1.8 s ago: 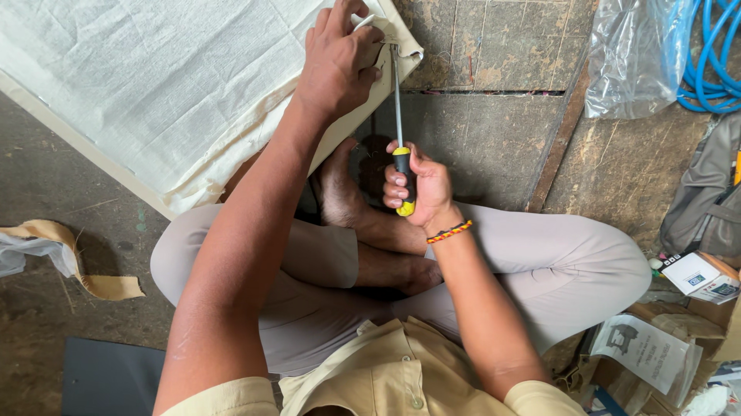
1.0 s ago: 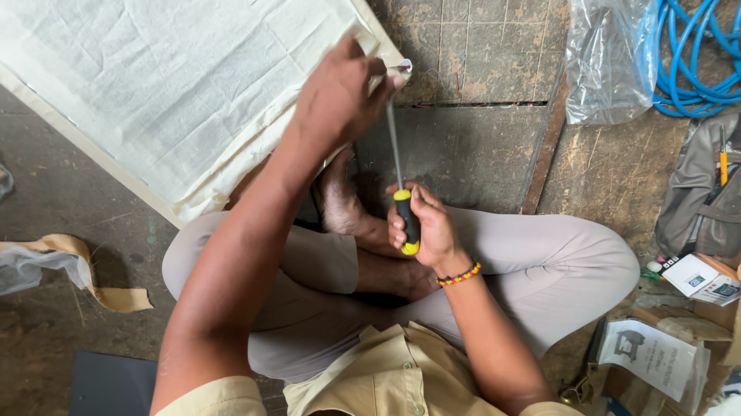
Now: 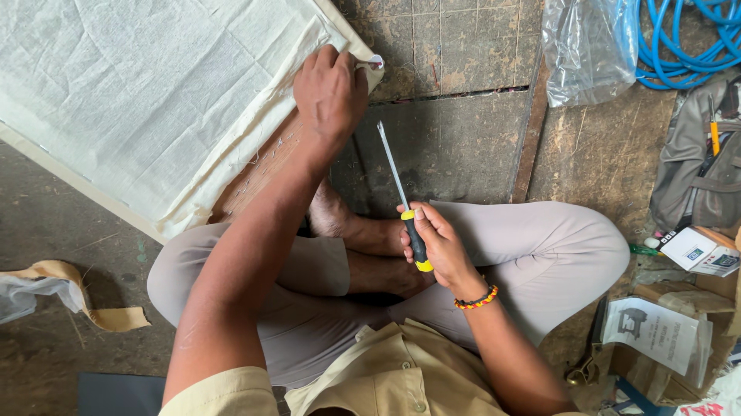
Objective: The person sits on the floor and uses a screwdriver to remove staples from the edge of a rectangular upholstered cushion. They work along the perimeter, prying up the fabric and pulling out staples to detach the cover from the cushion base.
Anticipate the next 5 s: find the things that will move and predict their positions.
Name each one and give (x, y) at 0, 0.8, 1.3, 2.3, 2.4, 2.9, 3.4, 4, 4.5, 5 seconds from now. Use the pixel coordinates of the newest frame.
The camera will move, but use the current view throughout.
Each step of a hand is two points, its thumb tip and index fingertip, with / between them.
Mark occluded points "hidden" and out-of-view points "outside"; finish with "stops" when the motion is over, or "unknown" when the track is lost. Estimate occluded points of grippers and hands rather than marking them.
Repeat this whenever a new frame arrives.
yellow and black screwdriver: (408, 213) (405, 148) (407, 129) (378, 158) (381, 173) (413, 226) (402, 149) (399, 131) (388, 157) (385, 156)
cream upholstered cushion: (164, 79) (160, 74) (162, 84) (146, 79) (146, 79) (146, 79) (154, 77) (161, 83) (179, 99) (173, 103)
left hand: (357, 67)/(346, 63) (345, 118)/(331, 111) (345, 114)/(326, 97) (325, 39)/(332, 54) (360, 65)/(358, 58) (379, 132)/(403, 101) (350, 82)/(309, 20) (385, 88)/(309, 19) (377, 95)/(317, 41) (373, 92)/(317, 42)
right hand: (418, 212)/(399, 212) (404, 160)/(409, 137) (415, 143)/(414, 124) (391, 157)/(369, 158) (396, 167)/(373, 172) (416, 237)/(409, 221) (410, 175)/(407, 144) (407, 160)/(401, 131) (387, 173)/(389, 142) (383, 175)/(388, 144)

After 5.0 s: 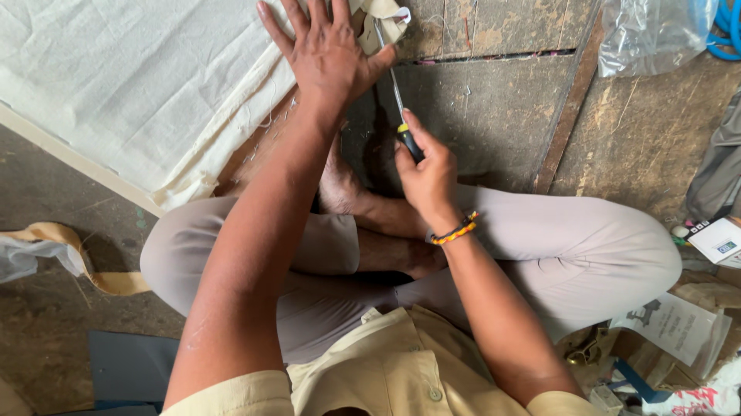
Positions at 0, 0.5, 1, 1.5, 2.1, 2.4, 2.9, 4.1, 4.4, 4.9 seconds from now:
yellow and black screwdriver: (403, 125) (393, 122) (394, 123) (395, 109) (384, 113) (375, 117) (398, 101) (413, 122) (419, 131) (454, 147)
cream upholstered cushion: (162, 52) (159, 54) (161, 58) (145, 53) (140, 40) (140, 38) (129, 29) (129, 10) outside (131, 3)
left hand: (393, 48)/outside (391, 47)/outside (389, 43)/outside (395, 39)/outside (395, 39)/outside (395, 40)/outside (401, 38)/outside (352, 15)/outside (326, 6)/outside (347, 58)/(343, 48)
right hand: (399, 145)/(406, 111) (382, 145)/(390, 109) (389, 138)/(395, 106) (382, 117)/(403, 116) (361, 101)/(388, 101) (362, 111)/(360, 134) (368, 100)/(386, 113) (399, 122)/(399, 136) (409, 153)/(431, 117) (448, 172)/(463, 136)

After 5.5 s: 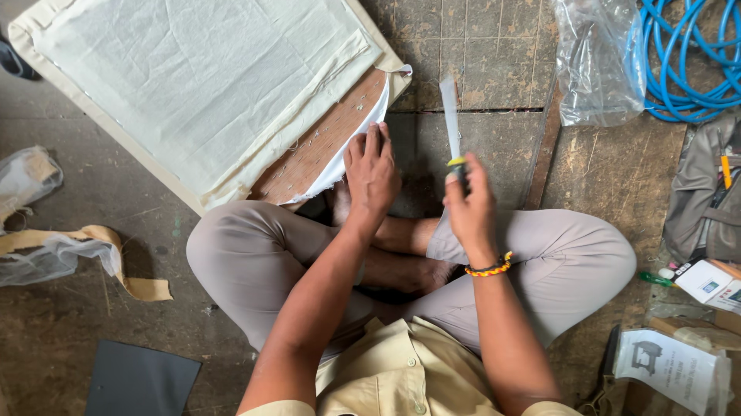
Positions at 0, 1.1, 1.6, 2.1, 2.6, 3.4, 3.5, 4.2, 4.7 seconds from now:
yellow and black screwdriver: (455, 156) (431, 99) (449, 91) (483, 113) (447, 157) (435, 224) (439, 231) (449, 226) (427, 174)
cream upholstered cushion: (208, 67) (202, 88) (205, 91) (200, 88) (198, 84) (198, 84) (198, 84) (212, 67) (214, 67)
left hand: (387, 158)/(380, 123) (394, 149)/(390, 128) (389, 145)/(382, 122) (386, 146)/(379, 115) (402, 149)/(401, 116) (420, 140)/(421, 143) (412, 135)/(413, 133) (382, 84)/(377, 79) (371, 74)/(368, 69)
right hand: (451, 180)/(466, 157) (396, 96)/(412, 82) (408, 87)/(423, 74) (445, 120)/(465, 106) (436, 169)/(440, 156) (428, 245)/(439, 219) (432, 250)/(442, 226) (441, 245)/(448, 222) (425, 190)/(433, 160)

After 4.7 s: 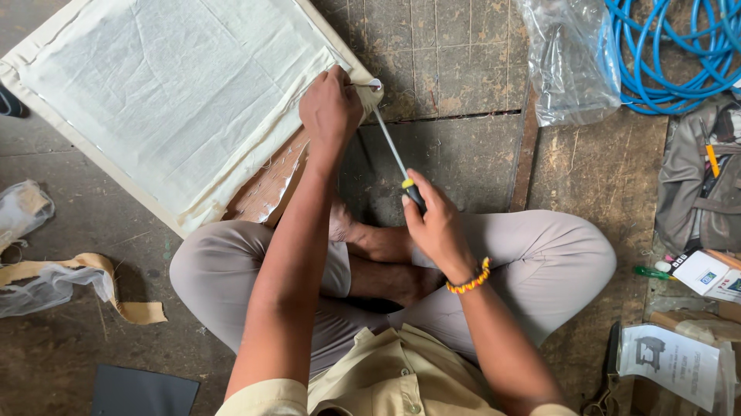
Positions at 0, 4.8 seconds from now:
yellow and black screwdriver: (406, 180) (375, 167)
right hand: (406, 196)/(411, 167) (386, 160)/(362, 166)

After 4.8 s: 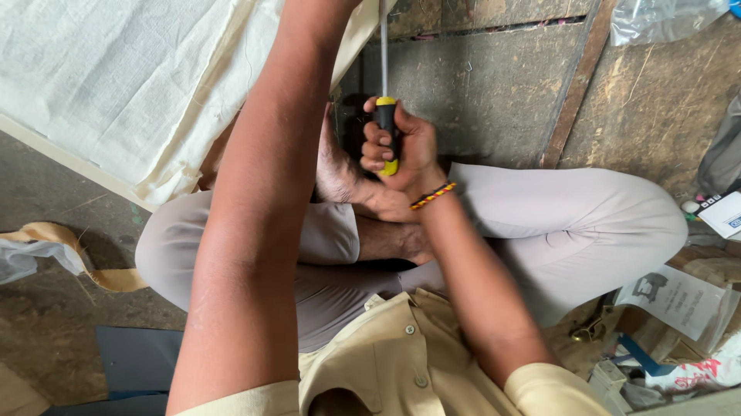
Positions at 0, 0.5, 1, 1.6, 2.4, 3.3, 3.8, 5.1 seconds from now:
yellow and black screwdriver: (386, 102) (387, 96) (388, 106) (412, 168) (445, 196) (432, 196) (431, 150) (473, 110)
cream upholstered cushion: hidden hidden hidden outside outside outside outside (247, 38)
right hand: (400, 91)/(367, 100) (397, 83)/(373, 99) (405, 90)/(374, 120) (426, 175)/(410, 183) (421, 220)/(430, 214) (413, 221)/(416, 211) (396, 168)/(436, 152) (425, 141)/(448, 122)

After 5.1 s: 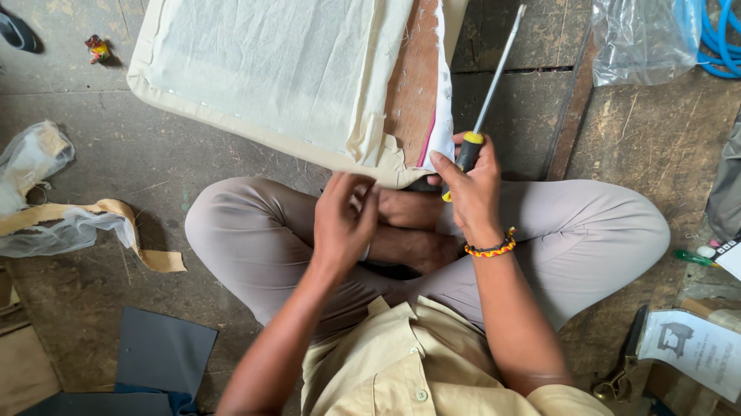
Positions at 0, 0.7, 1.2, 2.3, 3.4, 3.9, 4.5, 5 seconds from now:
yellow and black screwdriver: (477, 129) (469, 228) (438, 268) (425, 265) (467, 266) (469, 271) (456, 273) (442, 261)
cream upholstered cushion: (301, 67) (299, 72) (288, 90) (279, 80) (295, 86) (295, 95) (293, 95) (287, 98)
left hand: (375, 188)/(368, 177) (374, 163)/(363, 144) (408, 201)/(385, 169) (381, 165)/(378, 155) (390, 166)/(392, 153) (391, 169)/(395, 158) (414, 181)/(410, 167) (394, 168)/(386, 153)
right hand: (436, 154)/(456, 139) (466, 250)/(460, 239) (443, 287)/(431, 268) (441, 279)/(421, 262) (467, 296)/(475, 267) (475, 299)/(473, 264) (459, 295)/(456, 267) (441, 276)/(447, 248)

